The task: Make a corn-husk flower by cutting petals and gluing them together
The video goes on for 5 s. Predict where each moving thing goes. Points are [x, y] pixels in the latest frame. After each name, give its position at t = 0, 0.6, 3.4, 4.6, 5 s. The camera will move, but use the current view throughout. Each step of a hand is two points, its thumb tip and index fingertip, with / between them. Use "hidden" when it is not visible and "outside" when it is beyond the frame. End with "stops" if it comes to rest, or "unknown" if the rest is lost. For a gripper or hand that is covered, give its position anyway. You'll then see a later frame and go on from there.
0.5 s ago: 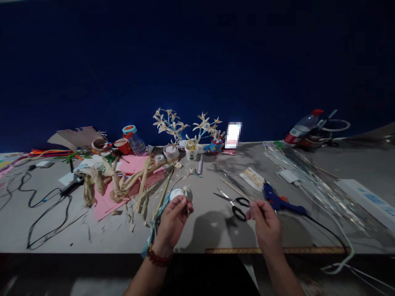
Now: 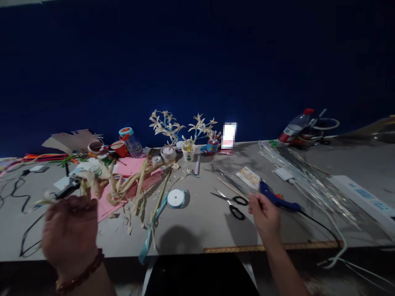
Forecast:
corn-husk flower with a short stem: [48, 200] [201, 202] [226, 196] [211, 202] [205, 198]
left hand: [93, 190]/[107, 191] [201, 209]/[200, 212] [151, 239]/[150, 214] [207, 211]/[207, 213] [201, 207]/[202, 212]
right hand: [250, 193]/[251, 205] [208, 208]/[204, 210] [224, 202]/[226, 205] [208, 206]/[210, 209] [208, 205]/[206, 203]

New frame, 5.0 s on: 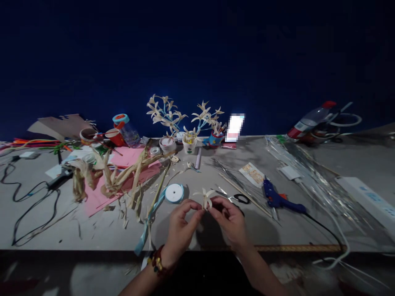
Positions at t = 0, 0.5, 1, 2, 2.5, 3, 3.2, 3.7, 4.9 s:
corn-husk flower with a short stem: [206, 198] [196, 193] [172, 191] [196, 209] [233, 190] [218, 205] [214, 214] [201, 214] [192, 244]
left hand: [202, 209]/[202, 214] [195, 204]/[195, 207] [176, 202]/[175, 205] [188, 216]/[192, 218] [178, 216]/[181, 204] [200, 221]/[202, 214] [204, 218]/[206, 217] [201, 218]/[203, 217] [200, 248]/[199, 250]
right hand: [209, 207]/[208, 203] [215, 205]/[216, 213] [217, 202]/[217, 213] [194, 214]/[197, 218] [224, 196]/[224, 195] [212, 210]/[211, 207] [209, 217]/[210, 218] [205, 219]/[206, 213] [213, 216]/[212, 225]

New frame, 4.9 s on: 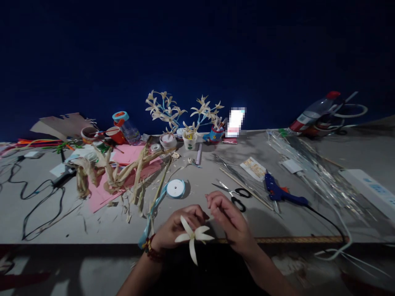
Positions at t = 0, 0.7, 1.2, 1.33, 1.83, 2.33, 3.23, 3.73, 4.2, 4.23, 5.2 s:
corn-husk flower with a short stem: [193, 236] [188, 221] [184, 213] [182, 210] [134, 193] [130, 199] [131, 196] [141, 196] [197, 206] [196, 206] [204, 189]
left hand: [200, 239]/[200, 242] [199, 237]/[198, 226] [197, 230]/[193, 232] [194, 226]/[193, 228] [153, 202]/[154, 206] [150, 206]/[152, 209] [150, 204]/[149, 207] [156, 204]/[156, 208] [204, 215]/[202, 216] [204, 216]/[202, 217] [139, 220]/[139, 222]
right hand: [213, 208]/[212, 217] [201, 222]/[197, 220] [226, 203]/[227, 220] [230, 204]/[233, 218] [228, 195]/[228, 205] [231, 197]/[234, 215] unknown

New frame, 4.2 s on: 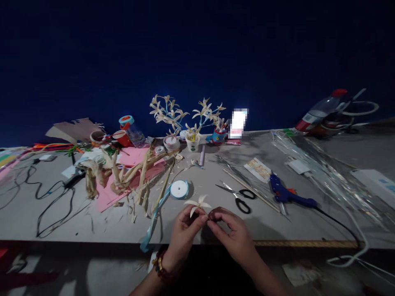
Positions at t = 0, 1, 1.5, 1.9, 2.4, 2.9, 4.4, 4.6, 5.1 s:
corn-husk flower with a short stem: [199, 206] [207, 190] [203, 191] [204, 191] [209, 189] [211, 188] stops
light blue satin ribbon: [151, 228] [151, 228] [148, 233] [148, 231] [149, 222] [172, 230] [187, 219] [155, 237] [168, 258]
left hand: [207, 215]/[205, 216] [143, 220]/[144, 221] [150, 248]/[147, 248] unknown
right hand: [210, 219]/[210, 221] [217, 203]/[216, 206] [214, 203]/[212, 206] [216, 204]/[214, 207] [219, 200]/[217, 204] [220, 200]/[218, 203] [252, 221]/[247, 224] [244, 226]/[238, 225] [184, 236]/[180, 225]

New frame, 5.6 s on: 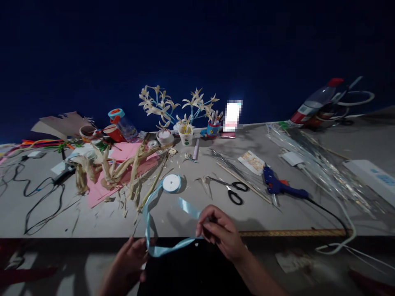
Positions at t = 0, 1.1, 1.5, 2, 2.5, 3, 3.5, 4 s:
light blue satin ribbon: [167, 250] [195, 239] [189, 214] [144, 216] [142, 216] [144, 212] [151, 198] [151, 198]
dark blue hot glue gun: [278, 186] [278, 186] [278, 186] [278, 186] [278, 186] [278, 186] [274, 184] [290, 175]
left hand: [136, 238]/[146, 242] [202, 233]/[199, 246] [192, 204]/[194, 201] [205, 197]/[205, 195] [201, 195]/[203, 197] [205, 195]/[204, 197] [198, 192]/[197, 196] [200, 191]/[197, 196]
right hand: [203, 222]/[200, 223] [211, 218]/[212, 225] [208, 186]/[208, 191] [208, 191]/[207, 199] [203, 193]/[204, 196] [204, 196]/[205, 194] [292, 194]/[279, 181] [295, 181]/[285, 175]

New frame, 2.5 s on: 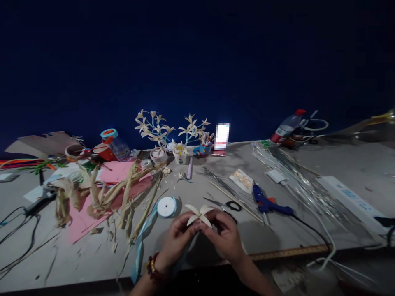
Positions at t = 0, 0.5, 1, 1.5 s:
corn-husk flower with a short stem: [200, 216] [203, 214] [193, 209] [194, 207]
light blue satin ribbon: [139, 255] [141, 250] [147, 230] [147, 231]
dark blue hot glue gun: [266, 204] [266, 204] [263, 202] [276, 193]
right hand: [201, 222]/[202, 225] [202, 224]/[203, 221] [279, 211]/[267, 198] [280, 200]/[272, 194]

